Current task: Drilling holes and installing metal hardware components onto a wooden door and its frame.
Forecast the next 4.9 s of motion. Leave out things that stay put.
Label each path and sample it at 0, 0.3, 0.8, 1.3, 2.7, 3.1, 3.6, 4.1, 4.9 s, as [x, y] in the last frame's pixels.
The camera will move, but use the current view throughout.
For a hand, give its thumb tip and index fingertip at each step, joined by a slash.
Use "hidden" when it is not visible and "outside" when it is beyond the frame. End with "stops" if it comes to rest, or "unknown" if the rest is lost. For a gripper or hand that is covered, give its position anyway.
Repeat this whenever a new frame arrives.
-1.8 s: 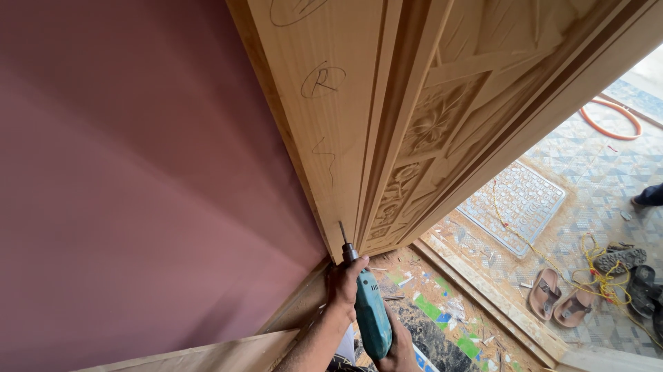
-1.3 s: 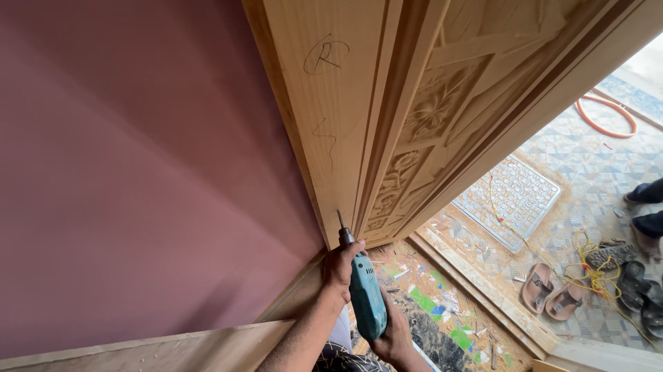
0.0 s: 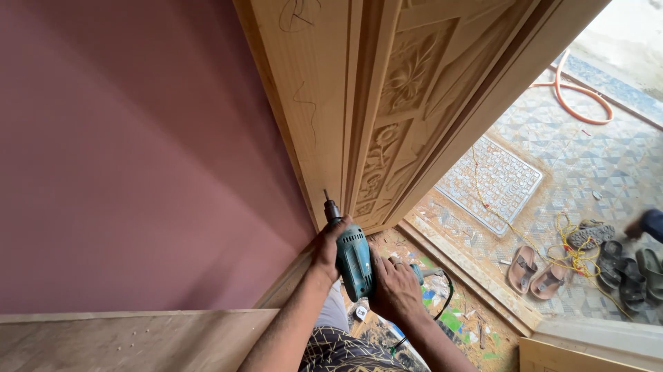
teal corded electric drill: [353, 260] [356, 257] [355, 253] [354, 254] [354, 242] [353, 242] [359, 266] [361, 282] [361, 280]
left hand: [343, 217]/[348, 223] [351, 218]/[351, 222] [349, 216]/[350, 220] [347, 212]/[348, 218] [344, 200]/[349, 207] [342, 200]/[348, 207] [347, 223]/[352, 228] [343, 234]/[351, 234] [345, 234]/[351, 237]
right hand: [377, 285]/[377, 246] [377, 281]/[377, 242] [377, 284]/[378, 240] [378, 276]/[376, 239] [381, 266]/[377, 229] [380, 265]/[376, 229] [385, 287]/[383, 253] [379, 307]/[384, 271] [381, 300]/[382, 265]

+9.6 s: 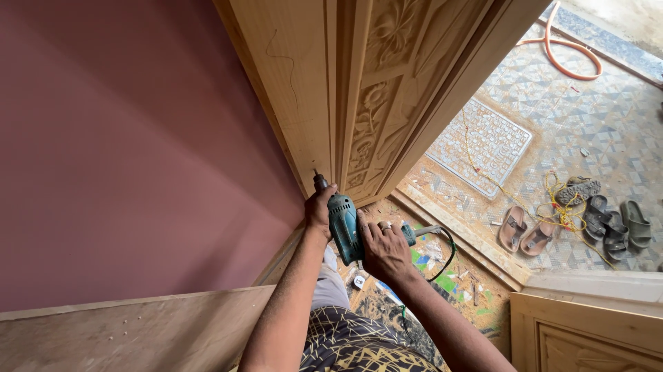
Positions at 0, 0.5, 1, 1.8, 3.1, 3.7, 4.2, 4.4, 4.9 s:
teal corded electric drill: [345, 226] [346, 233] [357, 248] [347, 258] [350, 257] [349, 255] stops
left hand: [332, 186]/[334, 189] [332, 193]/[335, 196] [342, 209]/[345, 218] [333, 217]/[334, 224] [331, 217]/[333, 221] [333, 214]/[334, 218] [333, 212]/[334, 216] [333, 212]/[334, 215] [335, 214]/[333, 221]
right hand: [370, 246]/[364, 210] [368, 248]/[364, 216] [375, 273]/[373, 229] [366, 288]/[361, 236] [385, 264]/[369, 245] [387, 262]/[369, 242] [388, 261]/[369, 242] [386, 258]/[368, 239] [391, 258]/[369, 236]

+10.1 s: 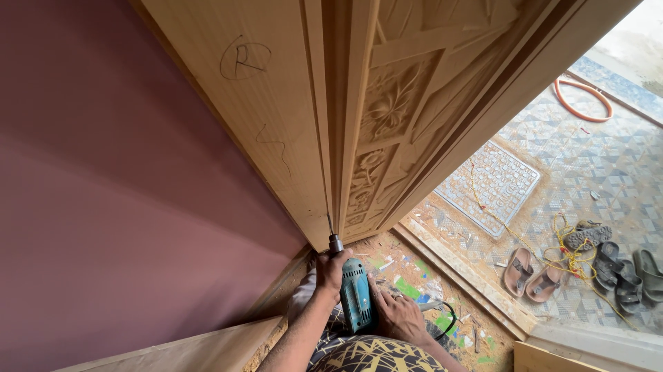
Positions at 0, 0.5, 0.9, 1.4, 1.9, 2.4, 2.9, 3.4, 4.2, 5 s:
teal corded electric drill: [357, 292] [355, 292] [354, 289] [352, 288] [350, 287] [349, 285] [349, 282] [371, 341] outside outside
left hand: [349, 251]/[344, 257] [346, 250]/[344, 254] [347, 247]/[345, 251] [345, 247]/[342, 250] [343, 246]/[343, 249] [342, 245]/[342, 247] [343, 239]/[343, 242] [361, 289]/[357, 288] outside outside
right hand: [385, 302]/[373, 281] [386, 301]/[372, 279] [391, 301]/[373, 280] [384, 301]/[370, 278] [379, 305]/[372, 284] [379, 300]/[370, 283] [379, 295]/[371, 277] [399, 361]/[390, 317] outside outside

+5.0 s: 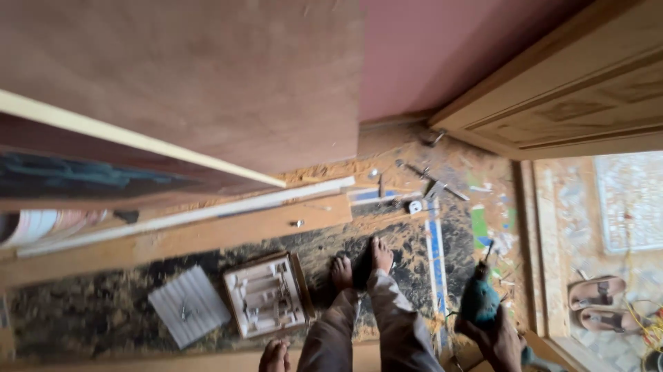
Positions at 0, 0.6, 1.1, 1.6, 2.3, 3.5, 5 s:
teal corded electric drill: [480, 303] [396, 210] [386, 202] [382, 208] [418, 222] stops
small metal bolt fitting: hidden hidden [272, 271] [269, 243] [371, 208] [376, 218] [373, 214]
left hand: [283, 333]/[286, 330] [267, 293]/[267, 292] [275, 275]/[270, 272] [286, 252]/[287, 247] [370, 205]/[363, 197] [371, 216]/[373, 215] [372, 216]/[372, 212]
right hand: [461, 320]/[494, 304] [397, 225]/[405, 203] [389, 215]/[395, 194] [386, 226]/[383, 210] [389, 225]/[389, 218] [382, 218]/[381, 215] [378, 215]/[375, 215]

